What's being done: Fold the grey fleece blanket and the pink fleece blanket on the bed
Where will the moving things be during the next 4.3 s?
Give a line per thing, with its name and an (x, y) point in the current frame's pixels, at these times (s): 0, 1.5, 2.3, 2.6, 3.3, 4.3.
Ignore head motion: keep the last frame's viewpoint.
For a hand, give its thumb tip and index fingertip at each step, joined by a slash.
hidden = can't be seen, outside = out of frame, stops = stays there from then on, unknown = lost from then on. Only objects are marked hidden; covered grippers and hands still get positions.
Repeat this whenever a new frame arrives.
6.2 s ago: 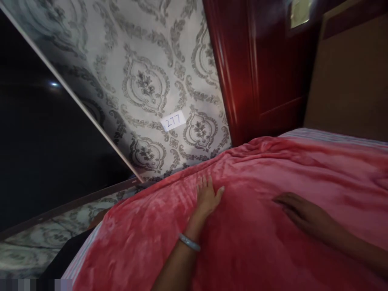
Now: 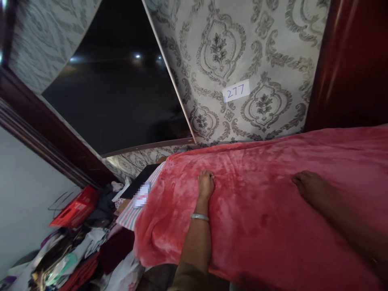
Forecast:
pink fleece blanket: (267, 210) (261, 205) (260, 203) stops
left hand: (211, 177)/(215, 177) (217, 180)/(219, 177) (214, 173)/(215, 179) (223, 181)/(219, 182) (219, 177)/(218, 180) (219, 176)/(218, 183)

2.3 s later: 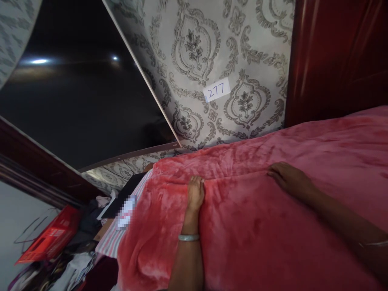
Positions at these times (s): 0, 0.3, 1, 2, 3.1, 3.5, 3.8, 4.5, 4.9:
pink fleece blanket: (252, 206) (251, 206) (251, 206) (251, 205) (262, 212) (271, 219) (273, 222) (293, 229) (300, 214)
left hand: (202, 179)/(205, 185) (213, 187)/(208, 189) (208, 183)/(208, 186) (209, 182)/(208, 190) (208, 196)/(209, 199) (213, 220)/(214, 219) (196, 216)/(201, 217) (266, 246)/(269, 230) (271, 222)/(278, 226)
right hand: (266, 171)/(266, 176) (264, 185)/(265, 180) (268, 175)/(272, 179) (268, 173)/(271, 180) (307, 204)/(295, 201) (337, 240)/(315, 227) (357, 249)/(330, 236) (338, 243)/(326, 241) (331, 234)/(312, 223)

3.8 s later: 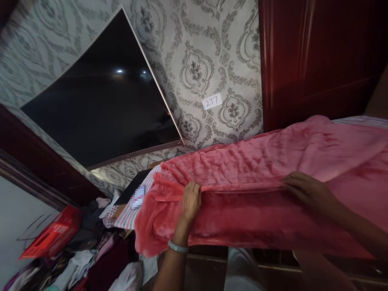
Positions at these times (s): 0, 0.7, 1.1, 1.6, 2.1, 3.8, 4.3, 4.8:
pink fleece blanket: (252, 190) (265, 193) (272, 182) (274, 181) (279, 182) (280, 186) (279, 185) (274, 186)
left hand: (198, 190)/(202, 191) (244, 199)/(246, 188) (247, 184)/(252, 188) (228, 178)/(229, 180) (226, 185)/(226, 188) stops
right hand: (287, 185)/(280, 187) (280, 186)/(278, 191) (280, 185)/(271, 182) outside/(371, 159) outside outside unknown

